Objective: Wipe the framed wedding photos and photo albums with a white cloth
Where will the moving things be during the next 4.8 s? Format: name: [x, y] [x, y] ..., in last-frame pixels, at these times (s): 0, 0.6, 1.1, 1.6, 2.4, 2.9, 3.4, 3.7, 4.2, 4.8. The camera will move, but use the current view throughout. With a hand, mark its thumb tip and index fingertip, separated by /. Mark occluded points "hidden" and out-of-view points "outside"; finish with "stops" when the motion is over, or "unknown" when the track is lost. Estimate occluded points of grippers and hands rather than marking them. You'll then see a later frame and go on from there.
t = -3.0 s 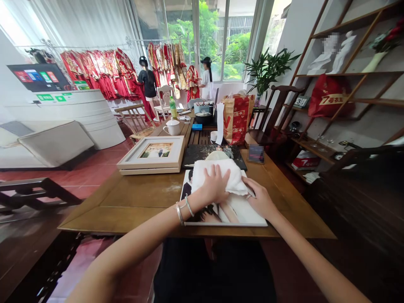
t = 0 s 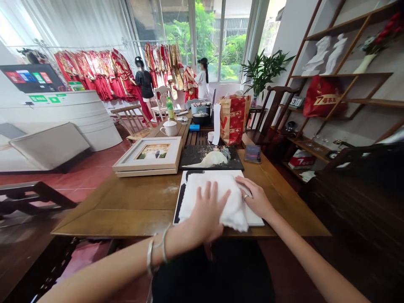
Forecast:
white cloth: [215, 200] [222, 204] [212, 179] [215, 236] [203, 222] [198, 173] [198, 232] [201, 188] [199, 196] [200, 174]
left hand: [223, 225]/[230, 192] [236, 228]/[234, 191] [221, 197]/[224, 174] [222, 274]/[234, 219] [206, 251]/[222, 207] [208, 186]/[210, 169] [194, 260]/[216, 215] [204, 204]/[212, 181] [201, 218]/[213, 190] [203, 187]/[210, 171]

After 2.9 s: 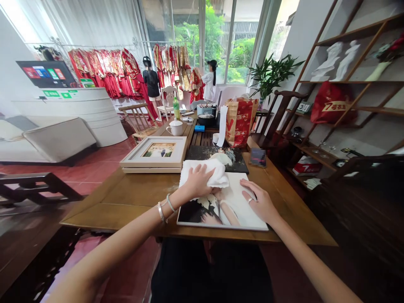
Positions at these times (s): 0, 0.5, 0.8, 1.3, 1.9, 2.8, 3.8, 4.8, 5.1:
white cloth: [204, 174] [203, 232] [206, 189] [205, 197] [205, 175] [209, 175] [218, 182] [215, 185] [215, 206]
left hand: [213, 188]/[216, 170] [198, 260]/[221, 217] [209, 206]/[218, 183] [206, 219]/[219, 192] [208, 189]/[215, 172] [217, 190]/[220, 172] [228, 202]/[228, 178] [219, 205]/[226, 181] [217, 229]/[228, 198]

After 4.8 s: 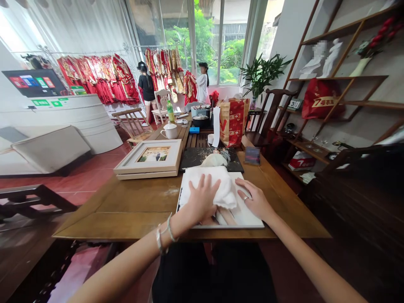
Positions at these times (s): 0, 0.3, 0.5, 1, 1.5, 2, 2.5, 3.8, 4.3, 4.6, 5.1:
white cloth: [208, 186] [209, 208] [200, 181] [209, 201] [216, 173] [213, 188] [217, 201] [222, 226] [213, 179] [219, 215] [213, 184]
left hand: [213, 206]/[220, 182] [211, 231]/[222, 198] [205, 198]/[210, 177] [209, 222]/[222, 193] [219, 186]/[227, 173] [216, 208]/[228, 186] [227, 227]/[230, 194] [236, 246]/[235, 210] [224, 197]/[222, 172] [231, 240]/[232, 201] [218, 201]/[227, 179]

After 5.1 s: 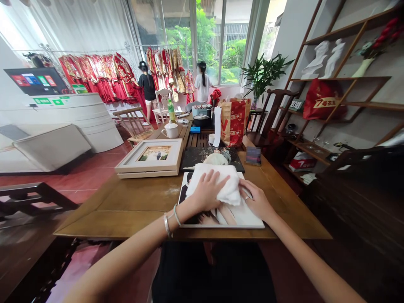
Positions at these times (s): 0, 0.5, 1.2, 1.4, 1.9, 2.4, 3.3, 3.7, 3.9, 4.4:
white cloth: [215, 183] [215, 221] [215, 194] [220, 222] [206, 178] [208, 210] [200, 228] [200, 180] [201, 182] [213, 195]
left hand: [219, 201]/[228, 178] [225, 251]/[233, 207] [229, 217]/[232, 190] [235, 253]/[239, 209] [215, 193]/[218, 179] [212, 236]/[224, 207] [197, 258]/[219, 217] [207, 195]/[211, 179] [212, 200]/[215, 179] [221, 217]/[228, 189]

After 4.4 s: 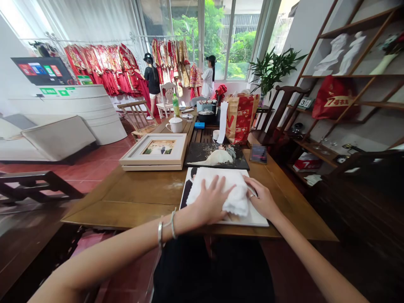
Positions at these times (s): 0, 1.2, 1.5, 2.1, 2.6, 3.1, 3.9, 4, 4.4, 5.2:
white cloth: [218, 191] [218, 177] [224, 202] [221, 172] [231, 166] [218, 195] [211, 194] [214, 216] [204, 178] [201, 179]
left hand: [227, 214]/[235, 186] [226, 195]/[232, 174] [227, 221]/[244, 200] [217, 185]/[232, 175] [230, 171]/[238, 168] [229, 213]/[234, 193] [218, 215]/[223, 184] [220, 241]/[230, 200] [214, 194]/[214, 171] [209, 193]/[210, 172]

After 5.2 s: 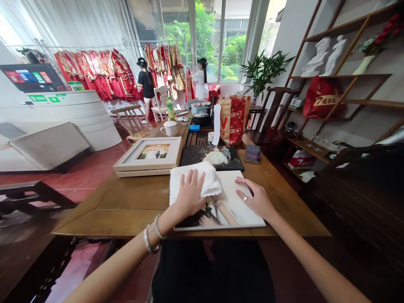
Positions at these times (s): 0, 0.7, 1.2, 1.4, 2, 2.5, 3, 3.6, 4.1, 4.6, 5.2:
white cloth: [194, 182] [204, 180] [217, 218] [216, 193] [226, 220] [216, 181] [185, 210] [167, 201] [149, 202] stops
white wedding photo board with yellow stand: [217, 198] [217, 198] [217, 198] [217, 198] [217, 198] [217, 198] [217, 198] [218, 198] [239, 200] [264, 182] [223, 156]
left hand: [203, 196]/[203, 175] [213, 196]/[214, 175] [232, 245]/[230, 203] [228, 215]/[226, 184] [241, 246]/[236, 202] [222, 197]/[230, 175] [178, 236]/[202, 201] [168, 223]/[184, 192] [184, 224]/[188, 190] [229, 207]/[249, 178] [222, 172]/[222, 168]
right hand: [239, 191]/[235, 181] [238, 191]/[234, 181] [239, 193]/[234, 182] [242, 194]/[235, 180] [243, 191]/[236, 181] [243, 192]/[239, 174] [240, 188]/[243, 176] [247, 189]/[241, 185] [270, 203]/[271, 180] [312, 181]/[299, 157] unknown

